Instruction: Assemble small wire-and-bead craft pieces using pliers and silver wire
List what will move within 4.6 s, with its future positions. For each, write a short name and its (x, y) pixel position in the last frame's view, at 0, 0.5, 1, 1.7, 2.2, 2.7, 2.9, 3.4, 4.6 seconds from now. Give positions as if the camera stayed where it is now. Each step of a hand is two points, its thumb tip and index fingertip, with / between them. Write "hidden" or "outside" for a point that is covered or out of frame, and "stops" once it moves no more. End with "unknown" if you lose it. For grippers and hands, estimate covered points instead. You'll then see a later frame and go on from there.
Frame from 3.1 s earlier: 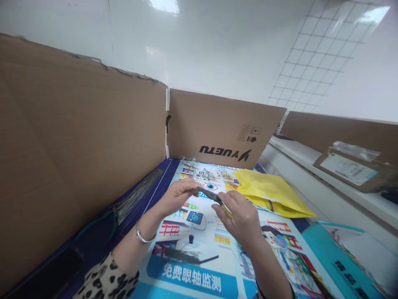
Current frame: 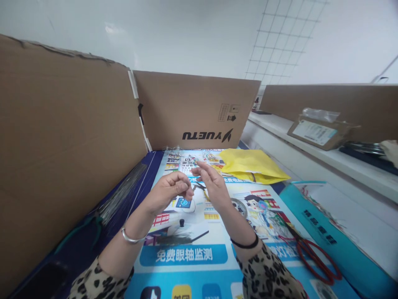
right hand: (203, 171)/(197, 163) (196, 180)/(188, 175) (194, 184)/(186, 182) (193, 183)/(188, 185) (194, 183)/(187, 181) (194, 184)/(187, 180) (194, 184)/(187, 180) (196, 184)/(190, 178) (198, 178)/(199, 183)

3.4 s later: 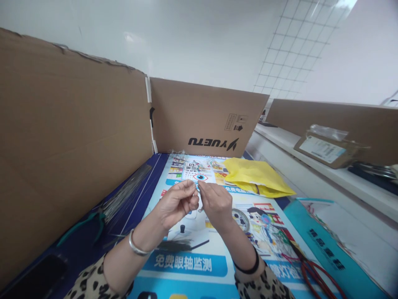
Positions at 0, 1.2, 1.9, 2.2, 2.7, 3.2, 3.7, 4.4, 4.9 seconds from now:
left hand: (197, 188)/(192, 190) (198, 191)/(196, 193) (196, 191)/(195, 192) (193, 193)/(194, 195) (196, 189)/(193, 195) (194, 196)/(189, 202) (195, 191)/(193, 196) (195, 191)/(195, 195) (191, 190)/(192, 193)
right hand: (202, 190)/(196, 184) (204, 184)/(205, 189) (203, 188)/(205, 192) (202, 184)/(202, 190) (201, 185)/(200, 189) (201, 186)/(202, 191) (198, 189)/(200, 193) (200, 189)/(201, 193) (200, 188)/(202, 191)

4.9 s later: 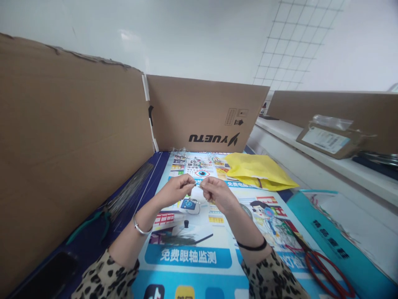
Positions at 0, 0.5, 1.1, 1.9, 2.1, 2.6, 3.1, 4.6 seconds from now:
yellow-handled needle-nose pliers: (207, 192) (207, 192) (207, 192) (207, 192) (208, 190) (209, 193) (206, 187) (206, 180)
silver wire bracelet with beads: (198, 190) (194, 187) (195, 188) (189, 186) (189, 184) (188, 183) (187, 182) (191, 182)
left hand: (193, 185)/(194, 189) (191, 184)/(192, 189) (190, 187)/(193, 192) (188, 184)/(189, 189) (187, 182)/(188, 187) (187, 181)/(187, 186) (188, 177)/(187, 183) (190, 179)/(191, 182)
right hand: (202, 183)/(203, 186) (199, 186)/(195, 184) (200, 188)/(197, 187) (206, 187)/(208, 183) (207, 195)/(210, 188) (210, 196)/(210, 191) (205, 187)/(206, 185) (200, 185)/(203, 184)

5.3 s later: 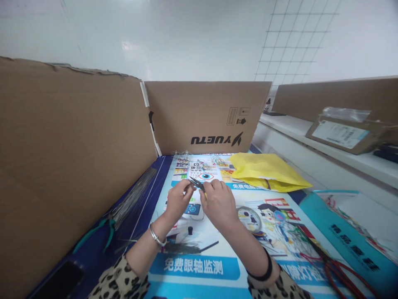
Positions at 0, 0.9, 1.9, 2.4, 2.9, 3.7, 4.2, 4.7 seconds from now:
yellow-handled needle-nose pliers: (203, 188) (207, 189) (203, 189) (203, 192) (203, 196) (207, 196) (205, 201) (202, 200)
silver wire bracelet with beads: (193, 189) (188, 186) (189, 190) (191, 193) (194, 199) (192, 194) (196, 202) (198, 205)
left hand: (192, 186)/(194, 189) (186, 183)/(189, 185) (186, 187)/(189, 193) (189, 190)/(190, 195) (191, 195)/(192, 201) (188, 187)/(188, 191) (192, 192)/(189, 196) (194, 196)/(190, 200)
right hand: (202, 190)/(205, 189) (204, 192)/(207, 189) (205, 190)/(203, 185) (206, 193)/(204, 191) (207, 198)/(206, 198) (204, 197)/(203, 194) (201, 200)/(199, 198) (202, 200)/(199, 198)

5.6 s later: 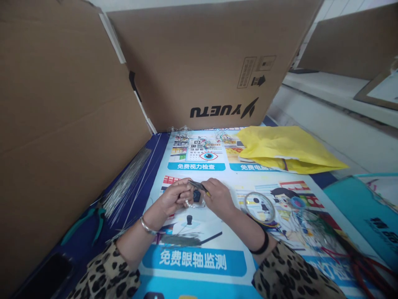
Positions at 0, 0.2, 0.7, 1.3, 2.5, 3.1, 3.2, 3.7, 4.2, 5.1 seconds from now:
left hand: (192, 187)/(188, 189) (194, 186)/(190, 190) (195, 182)/(194, 189) (196, 182)/(193, 187) (195, 184)/(191, 190) (195, 184)/(192, 189) (195, 184)/(192, 189) (196, 183)/(196, 187) (195, 182)/(192, 187) (192, 181)/(192, 186)

